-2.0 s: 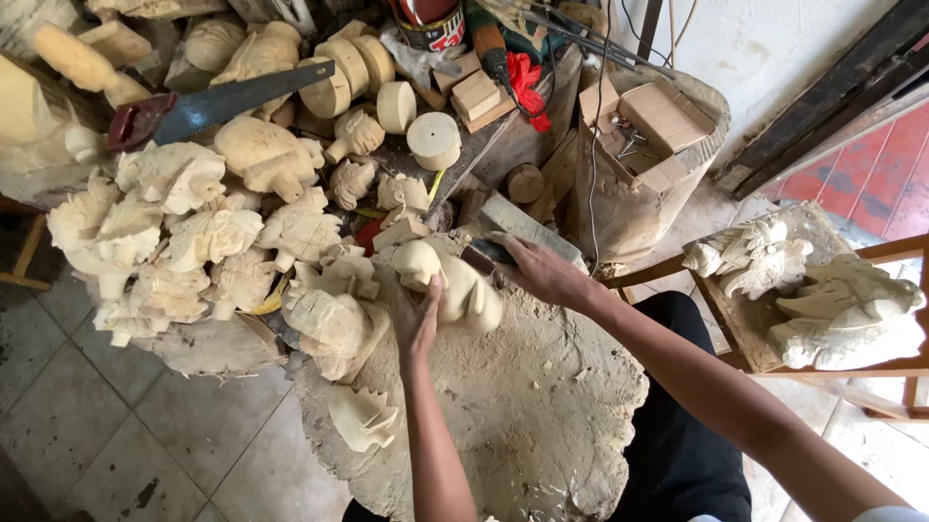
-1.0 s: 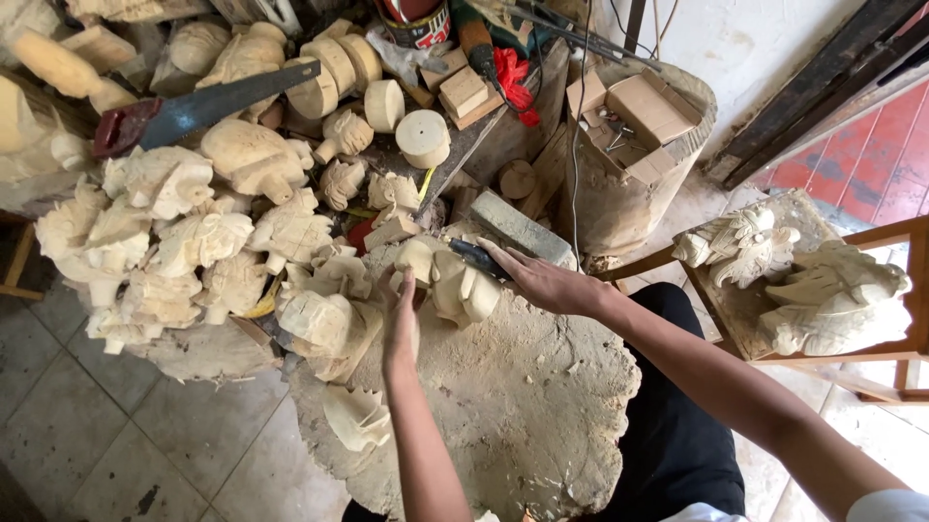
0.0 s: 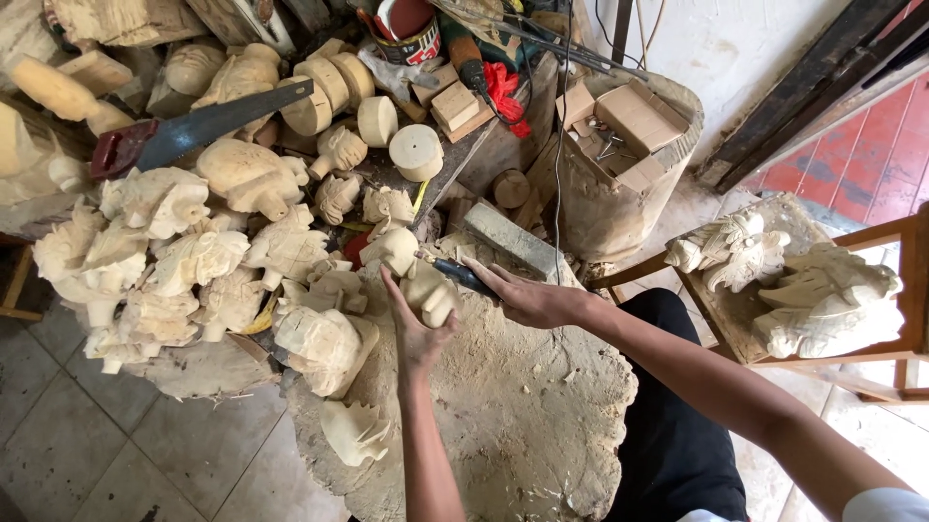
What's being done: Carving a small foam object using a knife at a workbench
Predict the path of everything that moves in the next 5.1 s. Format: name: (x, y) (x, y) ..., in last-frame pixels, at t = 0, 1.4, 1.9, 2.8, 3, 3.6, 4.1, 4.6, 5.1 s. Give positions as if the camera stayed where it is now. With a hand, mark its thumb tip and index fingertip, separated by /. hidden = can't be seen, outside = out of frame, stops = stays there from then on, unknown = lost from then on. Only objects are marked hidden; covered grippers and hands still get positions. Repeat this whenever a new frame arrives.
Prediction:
dark-handled carving knife: (459, 273) (454, 293) (461, 278) (475, 283) (470, 290) (470, 292) (477, 296) (480, 296) (474, 288)
left hand: (468, 318)/(383, 266) (455, 306)/(376, 271) (442, 296)/(384, 276) (455, 306)/(394, 276) stops
right hand: (502, 306)/(462, 259) (460, 314)/(444, 286) (474, 300)/(459, 271) (488, 295)/(477, 281) (480, 301)/(468, 287) (482, 309)/(475, 299) (489, 310)/(487, 306) (490, 307)/(475, 298) (485, 298)/(467, 285)

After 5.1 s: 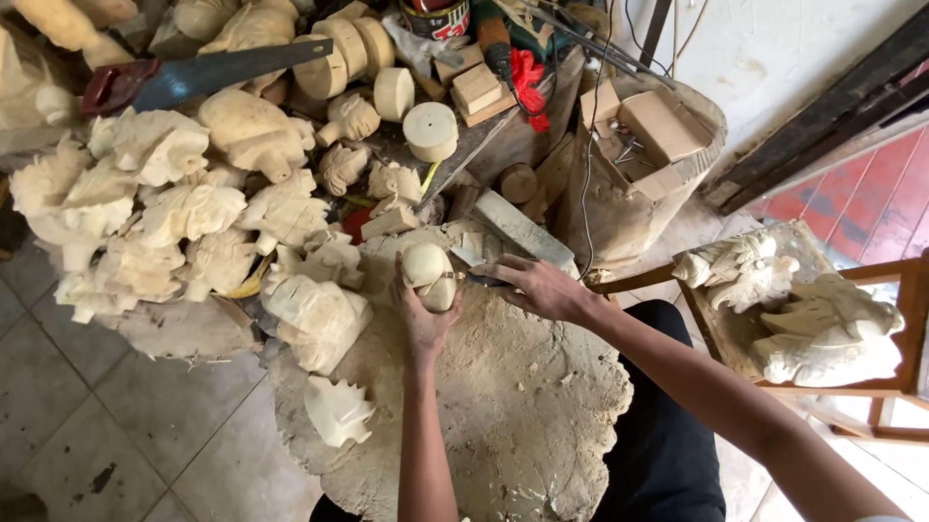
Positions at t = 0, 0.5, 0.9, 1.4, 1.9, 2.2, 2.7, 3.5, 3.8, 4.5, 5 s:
dark-handled carving knife: (486, 280) (486, 281) (487, 285) (484, 287) (485, 285) (481, 296) (483, 294) (479, 279) (467, 281) (467, 281) (474, 284)
right hand: (496, 292)/(479, 276) (498, 289)/(472, 275) (495, 296)/(481, 289) (495, 300)/(482, 294) (498, 295)/(479, 282) (496, 302)/(473, 293) (498, 308)/(487, 300) (496, 291)/(477, 276) (488, 297)/(466, 283) stops

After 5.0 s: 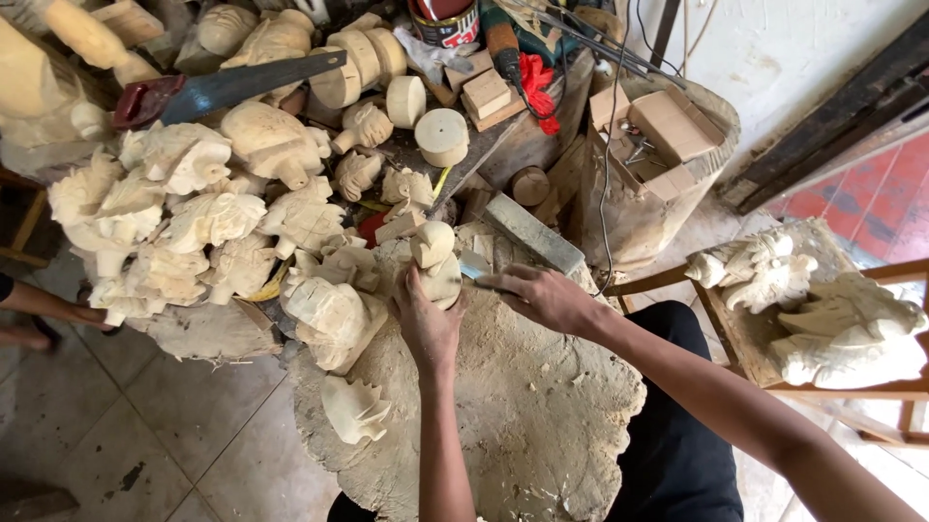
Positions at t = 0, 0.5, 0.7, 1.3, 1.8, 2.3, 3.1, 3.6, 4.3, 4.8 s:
left hand: (466, 293)/(412, 263) (465, 299)/(412, 266) (465, 297)/(412, 263) (465, 303)/(410, 269) (469, 303)/(419, 266) (472, 297)/(424, 258) (479, 310)/(428, 261) (472, 310)/(426, 263) (464, 310)/(415, 265) (461, 303)/(408, 264)

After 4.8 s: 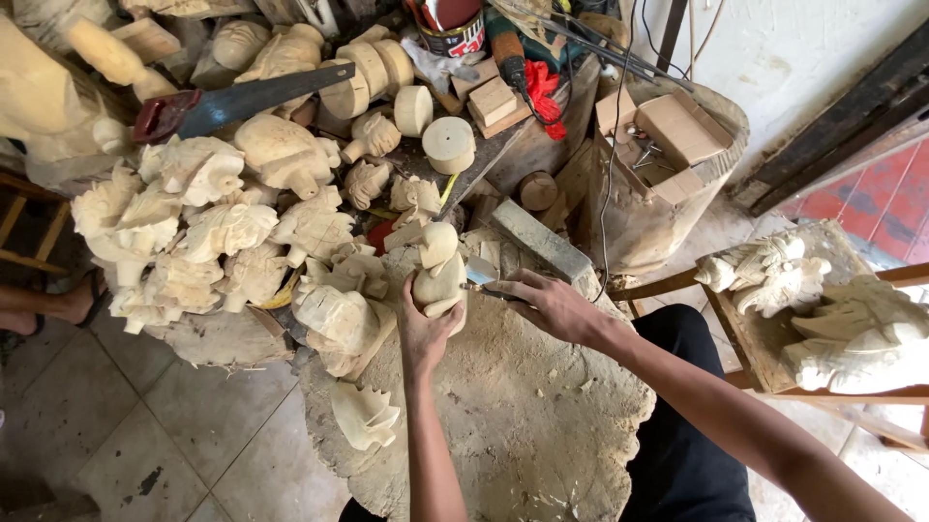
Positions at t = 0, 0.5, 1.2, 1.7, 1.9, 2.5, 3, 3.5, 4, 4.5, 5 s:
dark-handled carving knife: (495, 291) (489, 286) (484, 290) (487, 284) (488, 287) (476, 292) stops
left hand: (466, 309)/(414, 271) (470, 306)/(421, 272) (471, 300)/(430, 274) (480, 296)/(452, 282) (474, 298)/(448, 283) (474, 296)/(428, 288) (471, 298)/(415, 288) (474, 297)/(413, 286) (470, 301)/(414, 288) (478, 296)/(428, 284) (484, 298)/(440, 277)
right hand: (509, 304)/(492, 291) (509, 301)/(497, 293) (503, 308)/(489, 297) (502, 301)/(486, 286) (504, 304)/(487, 290) (491, 312)/(482, 303) (489, 309)/(478, 300) (484, 305)/(474, 295) (484, 306)/(472, 292) (487, 312)/(479, 301) (490, 311)/(479, 303)

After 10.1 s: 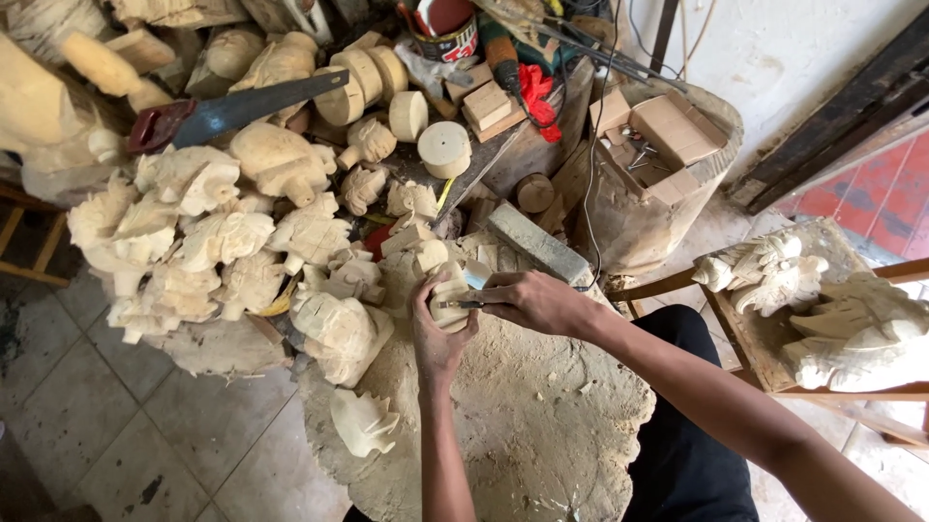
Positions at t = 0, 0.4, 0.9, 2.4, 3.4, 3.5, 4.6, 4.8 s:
dark-handled carving knife: (467, 303) (467, 299) (467, 299) (467, 297) (480, 321) (473, 308) (476, 299) (475, 295)

